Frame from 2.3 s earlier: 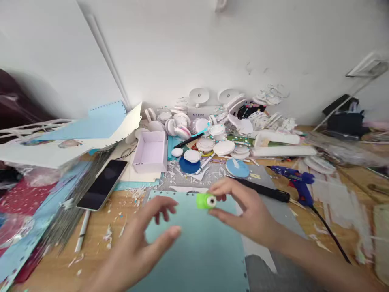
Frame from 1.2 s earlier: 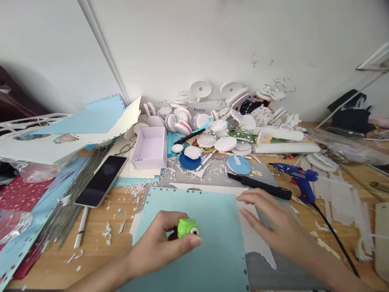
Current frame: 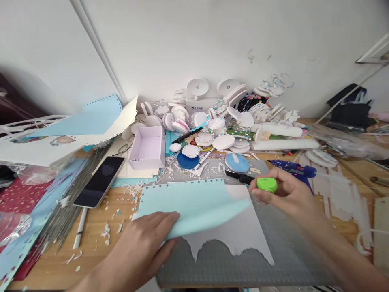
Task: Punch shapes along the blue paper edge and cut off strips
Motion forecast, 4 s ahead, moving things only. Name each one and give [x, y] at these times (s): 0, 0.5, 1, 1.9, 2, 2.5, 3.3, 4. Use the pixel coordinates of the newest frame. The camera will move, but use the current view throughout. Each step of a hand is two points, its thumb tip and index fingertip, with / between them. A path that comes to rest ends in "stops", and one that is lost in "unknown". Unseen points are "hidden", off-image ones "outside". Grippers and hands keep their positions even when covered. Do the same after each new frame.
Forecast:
green craft punch: [266, 186] [263, 206] [259, 229] [210, 187] [211, 186] [203, 199] [209, 218] [206, 219]
light blue paper sheet with punched edges: [190, 209] [229, 223] [234, 267] [217, 240] [219, 241] [218, 253] stops
white paper with circular cutouts: [234, 231] [152, 231] [178, 224] [138, 223] stops
left hand: [172, 236]/[182, 219] [220, 286]/[219, 232] [171, 242]/[181, 209] [189, 204]/[186, 215] [190, 206]/[186, 217] [207, 206]/[207, 189] [218, 224]/[214, 231] [212, 227]/[211, 207]

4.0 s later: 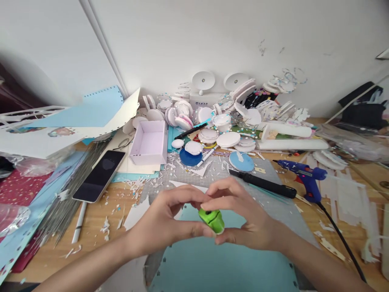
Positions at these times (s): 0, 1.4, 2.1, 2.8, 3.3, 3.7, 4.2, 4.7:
green craft punch: [212, 221] [207, 189] [195, 194] [195, 192] [196, 190] [201, 181] [197, 180] [202, 163]
light blue paper sheet with punched edges: [220, 258] [216, 237] [211, 236] [210, 234] [210, 238] [211, 231] [206, 229] [202, 228]
left hand: [219, 231]/[217, 207] [189, 195]/[189, 203] [184, 197]/[189, 196] [181, 197]/[184, 196] [206, 209]/[186, 196] [209, 196]/[192, 188] [191, 190]/[189, 198] [189, 193]/[187, 203]
right hand: [215, 243]/[204, 211] [201, 200]/[199, 186] [194, 205]/[194, 196] [190, 203]/[193, 195] [195, 197]/[197, 194] [197, 187]/[200, 185] [194, 191]/[194, 182] [197, 166]/[198, 171]

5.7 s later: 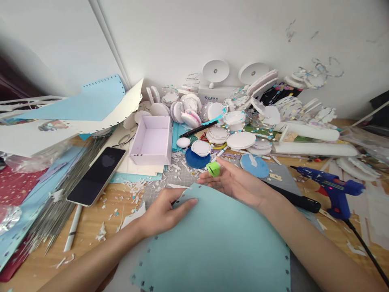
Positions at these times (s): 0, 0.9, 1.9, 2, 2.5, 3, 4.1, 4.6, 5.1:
green craft punch: [213, 169] [209, 175] [204, 185] [201, 188] [207, 173] [211, 179] [220, 208] [219, 197] [208, 197]
light blue paper sheet with punched edges: [213, 243] [214, 244] [209, 248] [209, 248] [212, 248] [211, 248] [226, 254] [222, 251] [220, 252]
left hand: [196, 200]/[196, 210] [198, 206]/[204, 182] [191, 188]/[193, 186] [191, 189]/[193, 187] [181, 177]/[182, 179] [185, 201]/[185, 192] [194, 197]/[188, 197] [194, 196]/[190, 198] [192, 197]/[193, 198]
right hand: [215, 159]/[203, 177] [209, 165]/[196, 184] [205, 178]/[199, 194] [204, 180]/[201, 197] [210, 166]/[203, 183] [206, 189]/[211, 182] [218, 224]/[224, 208] [219, 211]/[219, 199] [206, 209]/[205, 198]

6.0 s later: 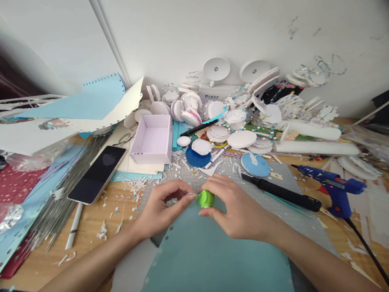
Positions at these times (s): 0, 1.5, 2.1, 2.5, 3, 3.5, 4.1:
light blue paper sheet with punched edges: [219, 250] [211, 248] [208, 248] [205, 251] [207, 250] [202, 250] [203, 250]
left hand: [194, 197]/[194, 197] [194, 206]/[193, 211] [192, 206]/[193, 206] [204, 228]/[201, 199] [204, 220]/[203, 195] [193, 205]/[185, 216] [199, 210]/[197, 196]
right hand: [202, 208]/[205, 203] [199, 211]/[199, 198] [201, 208]/[205, 202] [203, 212]/[203, 209] [202, 205]/[203, 205] [200, 210]/[206, 204] [195, 207]/[196, 198]

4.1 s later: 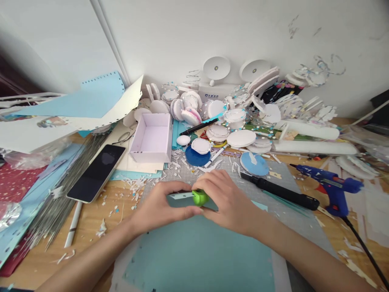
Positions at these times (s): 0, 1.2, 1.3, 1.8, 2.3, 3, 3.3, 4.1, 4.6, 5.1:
green craft punch: [199, 197] [197, 193] [200, 190] [205, 192] [206, 196] [205, 199] [206, 197] [204, 195] stops
light blue paper sheet with punched edges: [202, 247] [203, 244] [202, 243] [203, 243] [202, 243] [205, 259] [207, 256] [207, 253] stops
left hand: [199, 208]/[197, 195] [196, 193]/[193, 194] [192, 186]/[189, 199] [188, 185]/[180, 202] [189, 190]/[184, 204] [210, 218]/[197, 199] [211, 214]/[199, 206] [199, 201]/[194, 206] [198, 203]/[191, 207] [201, 200]/[201, 199]
right hand: [195, 205]/[196, 197] [199, 210]/[192, 191] [200, 202]/[196, 188] [203, 205]/[199, 191] [204, 210]/[204, 200] [207, 208]/[207, 202] [210, 206]/[207, 201] [202, 207]/[199, 196] [199, 208]/[196, 195] [201, 199]/[197, 196]

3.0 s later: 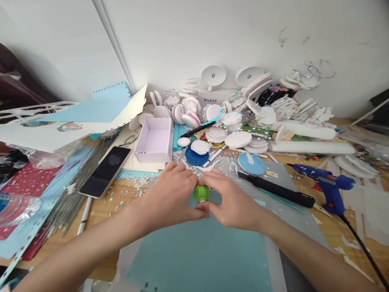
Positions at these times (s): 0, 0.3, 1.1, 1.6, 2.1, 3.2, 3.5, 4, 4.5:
green craft punch: [201, 193] [202, 192] [200, 190] [198, 191] [198, 191] [197, 205] stops
teal tweezers: [281, 200] [281, 200] [281, 200] [281, 200] [281, 200] [274, 197] [272, 196] [274, 178] [229, 201]
left hand: [205, 210]/[193, 194] [207, 207]/[195, 200] [196, 196]/[192, 200] [195, 197]/[189, 201] [197, 195]/[198, 194] [194, 214]/[202, 195] [194, 213]/[201, 195] stops
right hand: [202, 202]/[202, 196] [205, 200]/[202, 195] [198, 201]/[196, 191] [195, 202]/[193, 190] [199, 195]/[194, 191] [278, 196]/[275, 198] [277, 200]/[274, 202] [273, 184]/[274, 180] [223, 202]/[233, 202]

